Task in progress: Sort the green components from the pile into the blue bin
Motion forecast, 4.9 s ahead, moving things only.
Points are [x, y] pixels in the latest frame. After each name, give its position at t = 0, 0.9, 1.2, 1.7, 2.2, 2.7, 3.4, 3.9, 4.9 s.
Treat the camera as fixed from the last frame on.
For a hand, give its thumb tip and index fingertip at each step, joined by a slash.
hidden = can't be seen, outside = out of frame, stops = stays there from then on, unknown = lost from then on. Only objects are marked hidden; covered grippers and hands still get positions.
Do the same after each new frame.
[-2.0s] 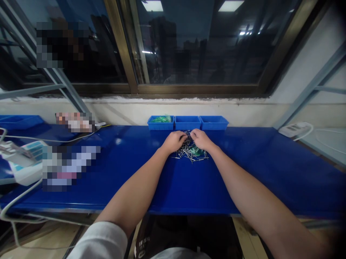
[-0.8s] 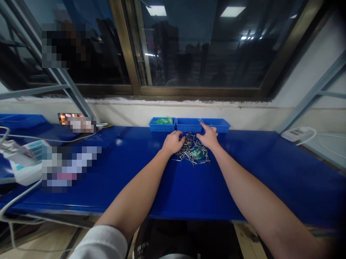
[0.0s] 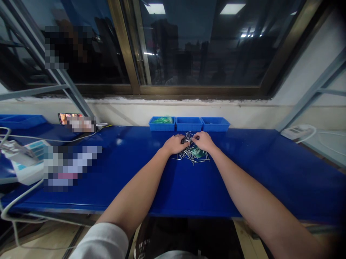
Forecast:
left hand: [190, 143]/[186, 137] [189, 143]/[186, 137] [188, 138]/[188, 136] [188, 136]/[187, 135] [186, 136]/[184, 133] [190, 143]/[185, 135] [192, 144]/[186, 136] [191, 144]/[186, 136] [189, 139]/[190, 139]
right hand: [192, 138]/[193, 139] [193, 139]/[193, 141] [192, 134]/[193, 140] [192, 134]/[193, 134] [204, 131]/[207, 122] [198, 135]/[199, 131] [199, 138]/[195, 137] [199, 139]/[196, 139] [190, 131]/[189, 135]

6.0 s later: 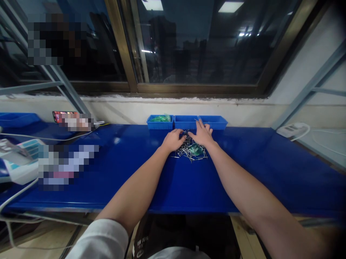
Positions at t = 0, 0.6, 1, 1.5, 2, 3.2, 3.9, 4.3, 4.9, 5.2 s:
small bag of green components: [196, 150] [196, 150] [196, 150] [195, 146] [193, 142] [189, 129] [181, 126] [160, 119] stops
left hand: [186, 136]/[184, 132] [186, 137]/[184, 133] [188, 149]/[185, 133] [190, 154]/[186, 135] [187, 155]/[183, 134] [188, 133]/[181, 120] [179, 127]/[175, 123] [164, 121]/[160, 118] [172, 128]/[171, 124] [183, 136]/[180, 132]
right hand: [189, 133]/[196, 121] [193, 131]/[196, 122] [190, 138]/[193, 131] [184, 140]/[187, 133] [195, 145]/[192, 136] [192, 127]/[192, 127] [192, 129]/[192, 130] [194, 132]/[193, 133] [198, 132]/[196, 133] [193, 136]/[195, 131]

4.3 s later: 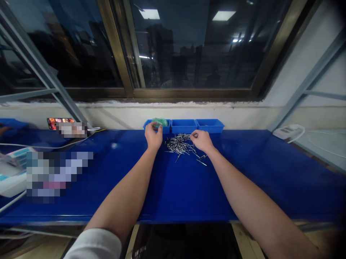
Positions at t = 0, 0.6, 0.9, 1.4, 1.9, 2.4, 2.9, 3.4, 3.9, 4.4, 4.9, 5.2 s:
left hand: [161, 126]/[156, 123] [169, 133]/[168, 128] [180, 140]/[177, 136] [183, 143]/[181, 140] [184, 140]/[184, 137] [181, 138]/[181, 135] [178, 139]/[177, 133] [182, 142]/[178, 137] [183, 142]/[180, 138] [182, 140]/[184, 140] [180, 137]/[181, 141] [180, 136]/[181, 137]
right hand: [191, 136]/[190, 137] [195, 136]/[193, 137] [190, 140]/[192, 135] [189, 141]/[186, 139] [191, 133]/[189, 131] [189, 134]/[189, 134] [200, 130]/[205, 122] [190, 139]/[192, 137] [191, 137]/[190, 140] [184, 138]/[184, 140] [186, 137]/[187, 136] [188, 135]/[188, 134]

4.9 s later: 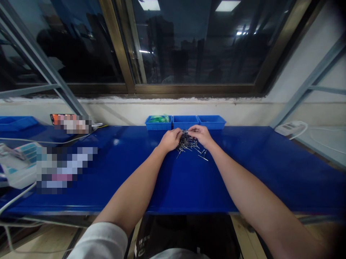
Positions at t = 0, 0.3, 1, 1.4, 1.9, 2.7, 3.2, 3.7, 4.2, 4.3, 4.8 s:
left hand: [182, 133]/[182, 136] [182, 132]/[183, 133] [178, 133]/[178, 130] [173, 132]/[173, 130] [179, 137]/[179, 137] [181, 135]/[180, 133] [183, 134]/[183, 135] [183, 135]/[181, 129] [181, 137]/[177, 135] [180, 137]/[177, 137] [180, 137]/[179, 138]
right hand: [188, 133]/[189, 132] [190, 131]/[190, 130] [201, 126]/[206, 119] [198, 128]/[200, 123] [188, 138]/[189, 138] [190, 134]/[191, 137] [189, 132]/[190, 136] [193, 128]/[193, 126] [199, 128]/[205, 119] [198, 129]/[203, 121] [187, 139]/[187, 138]

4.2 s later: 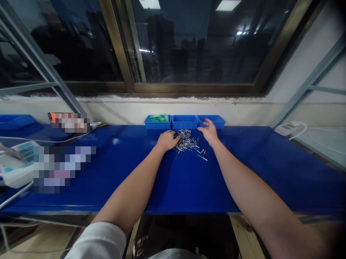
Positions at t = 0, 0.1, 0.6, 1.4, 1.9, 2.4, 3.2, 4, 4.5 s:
right hand: [198, 127]/[204, 119] [198, 129]/[202, 120] [187, 139]/[187, 137] [187, 139]/[188, 140] [188, 133]/[187, 136] [186, 132]/[187, 131] [199, 128]/[202, 120] [186, 138]/[188, 136] [185, 138]/[188, 140]

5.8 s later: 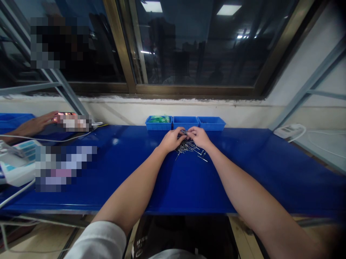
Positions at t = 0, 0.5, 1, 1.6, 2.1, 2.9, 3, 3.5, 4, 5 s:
left hand: [185, 136]/[187, 132] [183, 135]/[185, 135] [178, 133]/[178, 128] [177, 135]/[177, 131] [178, 136]/[178, 133] [182, 138]/[180, 137] [182, 138]/[180, 137] [182, 137]/[181, 134] [188, 137]/[189, 136] [182, 132]/[180, 128]
right hand: [187, 133]/[187, 133] [185, 133]/[187, 133] [197, 128]/[196, 129] [196, 131]/[198, 122] [193, 131]/[196, 120] [187, 139]/[188, 140] [188, 139]/[188, 141] [188, 134]/[188, 137] [185, 132]/[188, 130] [190, 132]/[189, 131]

